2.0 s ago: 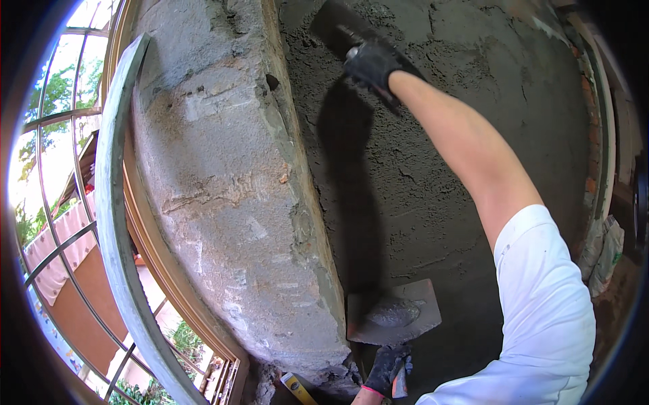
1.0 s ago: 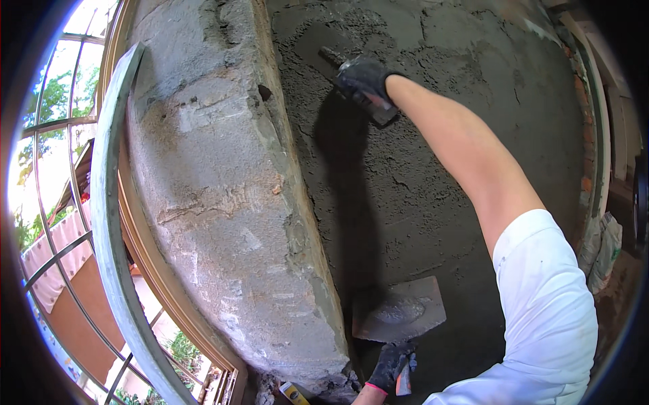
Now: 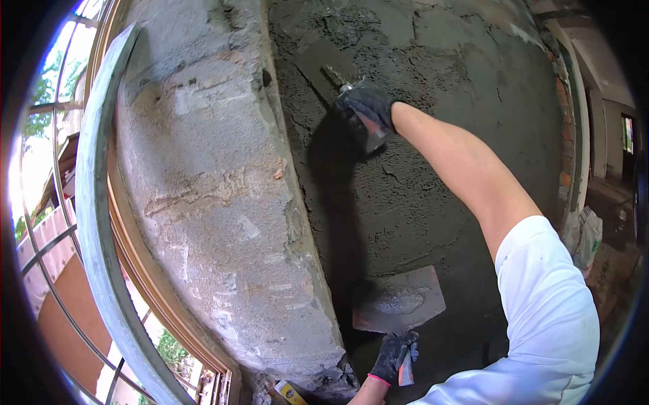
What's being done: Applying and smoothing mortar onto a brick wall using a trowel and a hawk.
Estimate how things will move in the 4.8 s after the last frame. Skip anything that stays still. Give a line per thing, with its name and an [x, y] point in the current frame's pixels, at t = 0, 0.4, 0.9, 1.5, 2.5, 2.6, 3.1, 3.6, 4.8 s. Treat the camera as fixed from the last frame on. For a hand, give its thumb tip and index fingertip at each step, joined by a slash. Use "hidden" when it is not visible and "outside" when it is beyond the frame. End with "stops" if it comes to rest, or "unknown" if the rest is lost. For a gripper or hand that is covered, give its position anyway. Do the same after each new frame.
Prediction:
rectangular steel finishing trowel: [345, 96] [385, 62] [468, 186] [436, 253] [426, 42] [442, 49] [415, 38] [383, 78] [518, 327]
mortar hawk with orange handle: [399, 302] [403, 295] [401, 292] [426, 292] [425, 175] [425, 176] [420, 215] [403, 225] [449, 307]
left hand: [414, 335]/[416, 339] [418, 329]/[420, 333] [425, 320]/[423, 319] [456, 315]/[456, 318] [456, 220]/[454, 221] [447, 222]/[445, 222] [426, 264]/[423, 263] [429, 267]/[427, 267] [462, 339]/[463, 340]
right hand: [345, 110]/[345, 111] [373, 55]/[374, 63] [468, 200]/[464, 197] [460, 281]/[453, 274] [427, 42]/[426, 47] [435, 46]/[435, 54] [387, 31]/[387, 38] [381, 84]/[378, 85] [531, 327]/[525, 331]

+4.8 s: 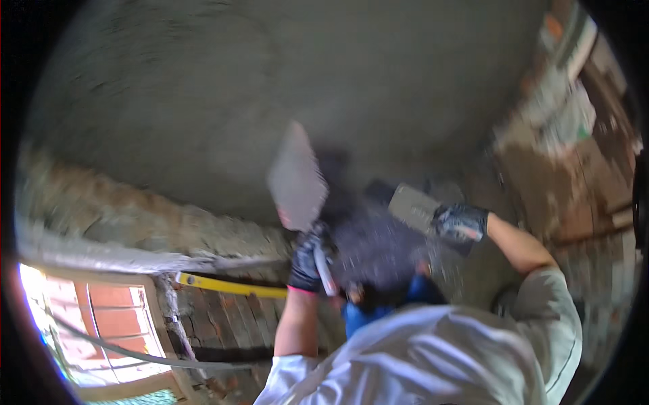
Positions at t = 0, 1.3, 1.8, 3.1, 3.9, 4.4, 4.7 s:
rectangular steel finishing trowel: [428, 217] [448, 206] [451, 207] [509, 137] hidden hidden hidden
mortar hawk with orange handle: [298, 180] [421, 240] [424, 238] [436, 113] [174, 68] [181, 44] [180, 41]
left hand: [315, 230]/[321, 230] [415, 258]/[413, 259] [416, 253]/[414, 254] [450, 187]/[446, 168] [214, 154]/[232, 141] [237, 88]/[247, 83] [232, 82]/[247, 71]
right hand: [446, 227]/[439, 227] [440, 211]/[440, 209] [443, 213]/[444, 208] [509, 144]/[503, 122] unknown

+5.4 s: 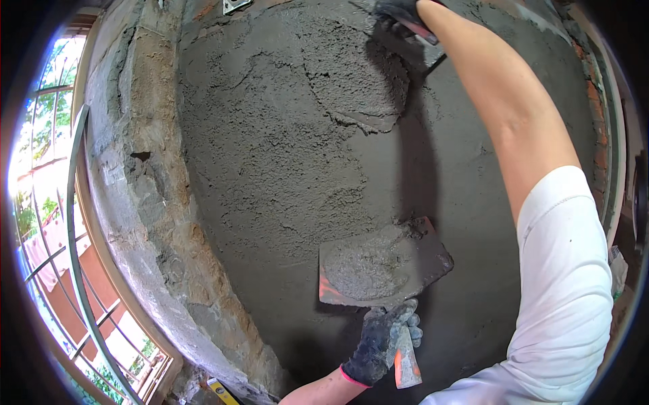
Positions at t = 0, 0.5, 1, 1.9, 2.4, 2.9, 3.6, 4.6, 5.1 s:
rectangular steel finishing trowel: [401, 22] [395, 71] [452, 68] [483, 178] [445, 59] [505, 90] [532, 106] [451, 290] [472, 215]
mortar hawk with orange handle: [383, 263] [399, 269] [409, 277] [469, 246] [476, 263] [487, 253] [482, 258] [427, 325] [449, 286]
left hand: [409, 311]/[416, 305] [420, 317]/[427, 310] [435, 318]/[441, 308] [485, 295]/[478, 295] [500, 298]/[503, 295] [514, 278]/[515, 277] [508, 284]/[508, 279] [460, 352]/[456, 355] [443, 350]/[442, 346]
right hand: [411, 37]/[399, 25] [415, 86]/[417, 83] [459, 101]/[464, 88] [506, 213]/[496, 188] [455, 76]/[459, 77] [518, 111]/[515, 105] [526, 117]/[525, 108] [467, 323]/[462, 309] [487, 245]/[489, 238]

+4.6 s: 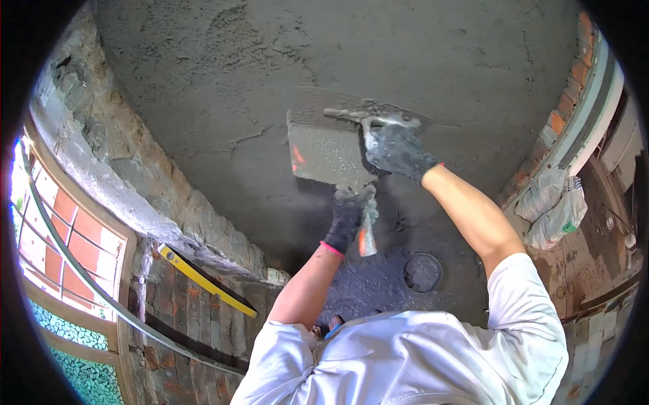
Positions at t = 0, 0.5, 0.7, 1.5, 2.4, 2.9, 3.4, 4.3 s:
rectangular steel finishing trowel: [357, 113] [370, 26] outside outside [435, 1] [441, 198] [470, 303] [427, 277]
mortar hawk with orange handle: [333, 152] [353, 108] [351, 131] [342, 135] [357, 169] [405, 225] [368, 280] [399, 305]
left hand: [373, 190]/[369, 194] [347, 182]/[348, 177] [377, 176]/[379, 176] [379, 171]/[378, 172] [376, 204]/[380, 209] [409, 266]/[414, 257] [373, 303]/[373, 307] [386, 319]/[385, 318]
right hand: [378, 155]/[373, 138] [389, 60]/[394, 53] [337, 7]/[349, 7] outside [445, 36]/[444, 21] [458, 222]/[455, 221] [469, 309]/[467, 306] [423, 290]/[424, 288]

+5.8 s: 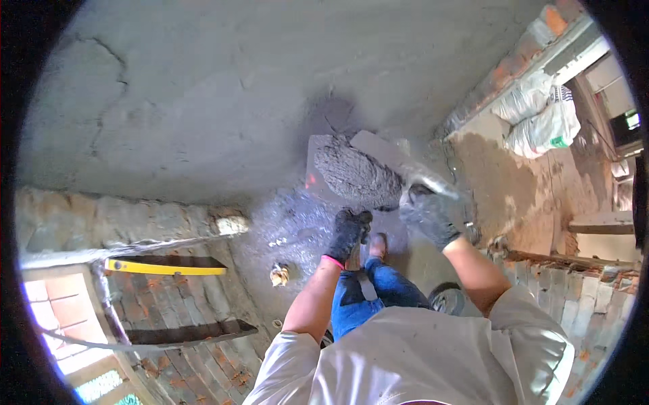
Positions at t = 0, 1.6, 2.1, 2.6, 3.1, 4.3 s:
mortar hawk with orange handle: [355, 172] hidden hidden [62, 69] [65, 58] [98, 85]
left hand: [370, 214]/[367, 221] [61, 141]/[79, 115] [81, 116]/[95, 96] [89, 124]/[97, 118] [88, 112]/[106, 96] [135, 151]/[153, 135]

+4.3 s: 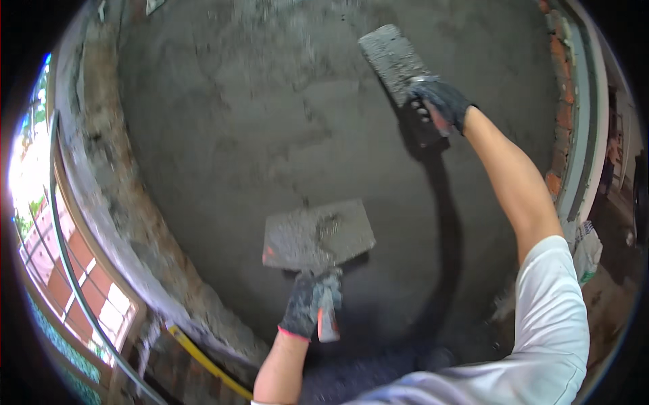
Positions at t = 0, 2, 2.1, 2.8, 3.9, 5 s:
rectangular steel finishing trowel: [406, 85] [374, 16] [312, 6] outside [430, 235] [326, 13]
mortar hawk with orange handle: [317, 236] [384, 181] [377, 194] [449, 195] [389, 221] [376, 264]
left hand: [329, 277]/[338, 275] [403, 211]/[415, 214] [410, 222]/[414, 221] [460, 235]/[469, 229] [422, 266]/[423, 265] [370, 304]/[394, 308]
right hand: [413, 97]/[419, 105] [377, 8]/[382, 17] [319, 15]/[311, 5] outside [453, 258]/[442, 236] [334, 49]/[342, 46]

